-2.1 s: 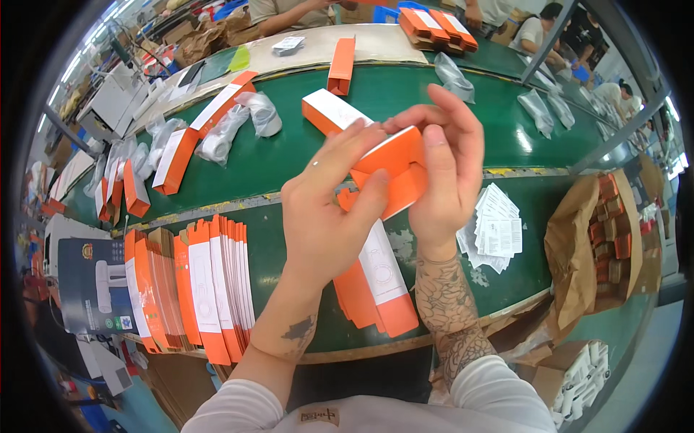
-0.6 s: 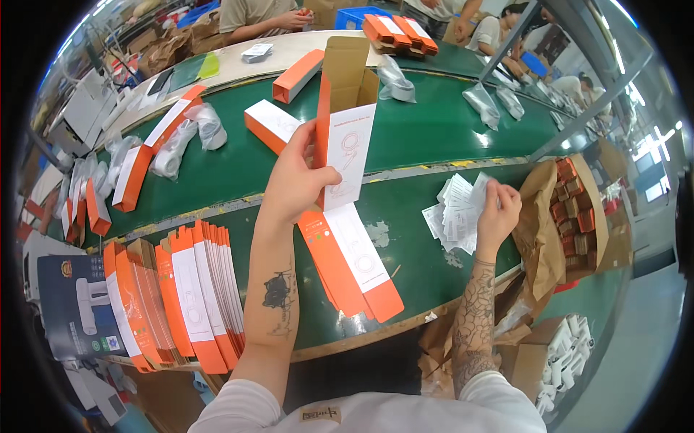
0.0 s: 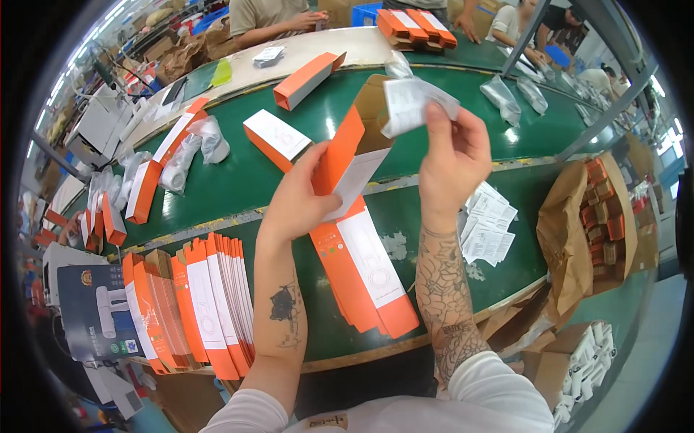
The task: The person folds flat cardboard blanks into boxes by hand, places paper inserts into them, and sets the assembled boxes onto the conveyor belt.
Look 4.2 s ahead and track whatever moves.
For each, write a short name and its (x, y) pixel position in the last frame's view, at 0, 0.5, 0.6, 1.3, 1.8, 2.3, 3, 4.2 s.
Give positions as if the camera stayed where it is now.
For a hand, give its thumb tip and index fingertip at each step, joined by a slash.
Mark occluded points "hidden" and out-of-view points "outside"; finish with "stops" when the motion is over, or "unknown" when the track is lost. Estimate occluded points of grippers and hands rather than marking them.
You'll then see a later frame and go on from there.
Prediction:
orange and white cardboard box: (352, 155) (332, 137) (324, 140) (323, 161) (368, 133) (236, 148) stops
orange and white cardboard box: (367, 265) (367, 265) (367, 265) (367, 265) (367, 265) (358, 248) (307, 183) (348, 187)
white paper insert: (415, 105) (359, 118) (357, 134) hidden hidden hidden hidden hidden
left hand: (337, 200)/(328, 145) (325, 181)/(313, 133) (324, 181)/(312, 133) (316, 187)/(319, 139) (338, 222)/(324, 193) (328, 202)/(316, 183) (281, 141)/(265, 120) (358, 191)/(360, 170)
right hand: (428, 110)/(437, 107) (377, 135)/(375, 122) (369, 141)/(367, 126) (339, 181)/(347, 183) (413, 125)/(413, 122) (399, 125)/(406, 115) (340, 168)/(341, 131) (401, 154)/(378, 140)

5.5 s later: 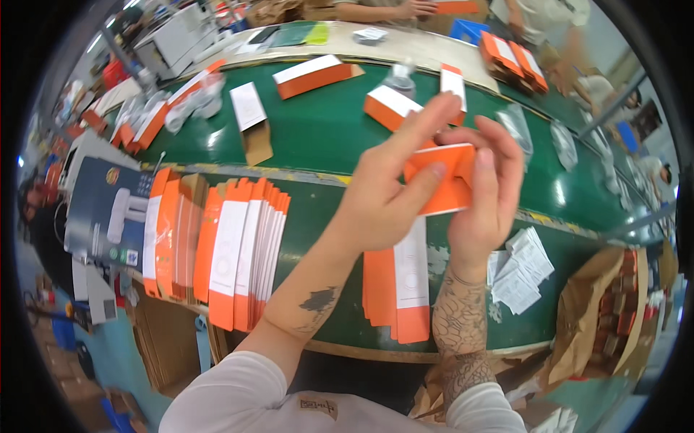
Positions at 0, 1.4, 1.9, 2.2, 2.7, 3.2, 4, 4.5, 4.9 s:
orange and white cardboard box: (442, 179) (426, 139) (444, 149) (441, 153) (451, 151) (469, 166) (468, 172) (454, 164) (455, 167)
white paper insert: hidden hidden (532, 257) (533, 261) (563, 234) (530, 151) (525, 155) hidden hidden
left hand: (443, 173)/(449, 101) (415, 173)/(422, 124) (420, 196)/(429, 124) (418, 197)/(429, 127) (417, 192)/(433, 129) (437, 196)/(450, 151) (431, 197)/(450, 155) (429, 191)/(434, 147) (423, 187)/(438, 147)
right hand: (483, 158)/(484, 122) (530, 193)/(538, 169) (526, 274)/(536, 268) (538, 269)/(542, 268) (564, 246)/(567, 244) (541, 169)/(549, 164) (537, 165)/(539, 159) (491, 165)/(494, 158) (488, 166)/(484, 161)

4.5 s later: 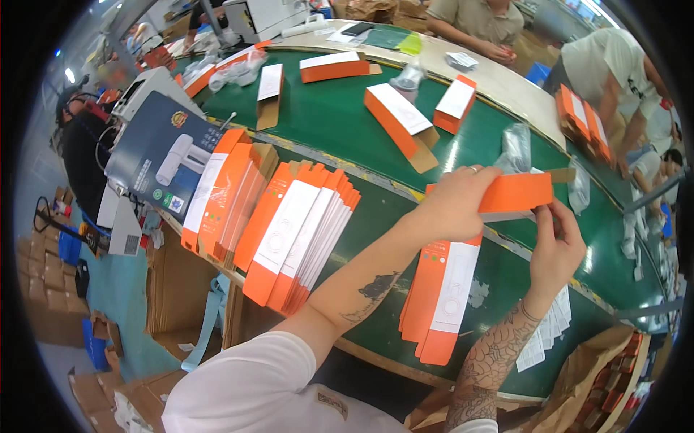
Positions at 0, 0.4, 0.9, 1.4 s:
orange and white cardboard box: (510, 196) (511, 199) (514, 206) (517, 210)
right hand: (543, 206)/(547, 200) (540, 206)/(536, 200) (527, 234)/(527, 211) (509, 229)/(511, 222)

